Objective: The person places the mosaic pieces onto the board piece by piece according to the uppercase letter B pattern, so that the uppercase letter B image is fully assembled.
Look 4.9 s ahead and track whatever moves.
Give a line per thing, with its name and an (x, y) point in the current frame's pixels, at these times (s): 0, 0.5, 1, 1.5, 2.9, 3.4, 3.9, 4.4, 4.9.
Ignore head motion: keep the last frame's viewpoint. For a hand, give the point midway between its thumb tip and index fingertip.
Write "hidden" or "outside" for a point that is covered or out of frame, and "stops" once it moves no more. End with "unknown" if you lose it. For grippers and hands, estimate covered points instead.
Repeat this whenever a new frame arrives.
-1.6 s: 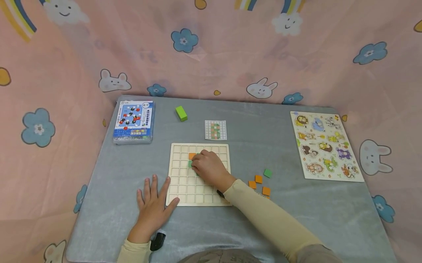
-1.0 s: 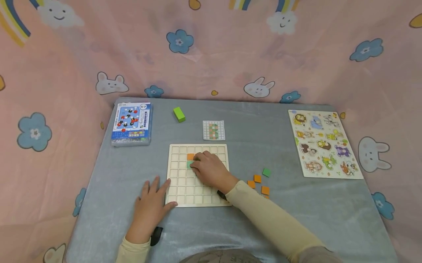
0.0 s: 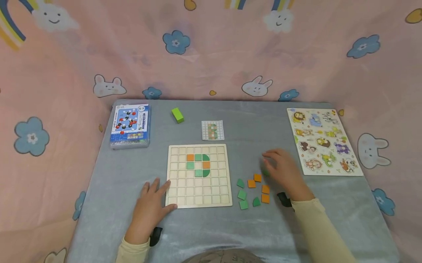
orange square tile: (257, 178) (257, 178) (256, 178) (239, 170) (189, 174) stops
right hand: (267, 158) (275, 176) (263, 178) (244, 173) (198, 176) (198, 175) (221, 166) (272, 174) (274, 175)

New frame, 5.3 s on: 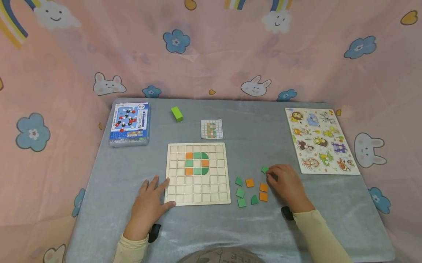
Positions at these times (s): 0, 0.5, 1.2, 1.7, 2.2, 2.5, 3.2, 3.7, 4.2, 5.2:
green square tile: (264, 169) (259, 167) (189, 178) stops
orange square tile: (250, 183) (250, 183) (250, 183) (250, 183) (250, 183) (250, 183) (250, 183) (249, 183) (250, 182) (198, 180)
right hand: (273, 174) (266, 172) (199, 179) (199, 180) (198, 181) (200, 181) (254, 180) (256, 186) (256, 185) (205, 182)

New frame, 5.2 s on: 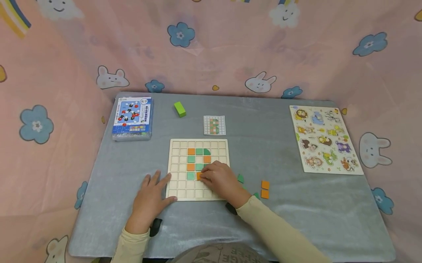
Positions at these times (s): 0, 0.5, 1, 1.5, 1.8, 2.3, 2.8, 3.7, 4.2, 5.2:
green quarter-circle tile: (241, 178) (241, 178) (241, 178) (241, 178) (241, 178) (241, 178) (241, 178) (208, 176) stops
right hand: (207, 178) (206, 179) (206, 179) (227, 168) (245, 174) (247, 181) (246, 183) (214, 179) stops

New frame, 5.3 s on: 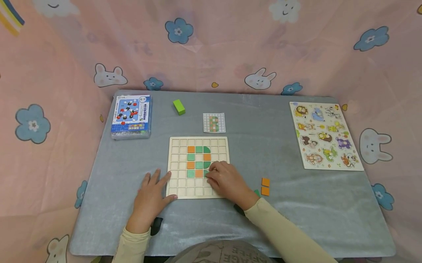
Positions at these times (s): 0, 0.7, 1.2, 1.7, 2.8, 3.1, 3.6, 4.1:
orange square tile: (266, 182) (266, 182) (265, 182) (266, 182) (201, 179) (190, 180) stops
right hand: (213, 178) (248, 163) (271, 185) (272, 185) (209, 180) (198, 181) (199, 184) (203, 180)

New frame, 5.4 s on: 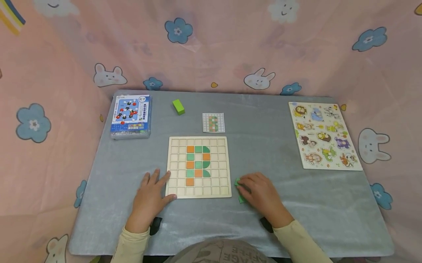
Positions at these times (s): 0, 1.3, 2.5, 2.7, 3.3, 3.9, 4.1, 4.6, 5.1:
green square tile: (239, 184) (190, 187) (212, 168) (210, 168) (210, 169) (205, 178) (204, 179) (204, 178) (208, 180)
right hand: (242, 185) (198, 188) (218, 171) (218, 172) (217, 173) (210, 178) (209, 179) (209, 178) (212, 180)

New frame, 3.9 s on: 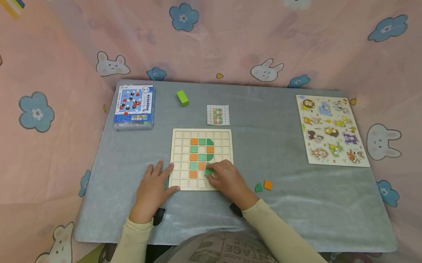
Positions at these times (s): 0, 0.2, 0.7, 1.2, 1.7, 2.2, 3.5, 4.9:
orange square tile: (268, 185) (268, 185) (268, 185) (268, 185) (268, 185) (268, 185) (268, 185) (201, 183)
right hand: (213, 172) (213, 173) (212, 172) (216, 173) (215, 176) (217, 176) (274, 187) (209, 185)

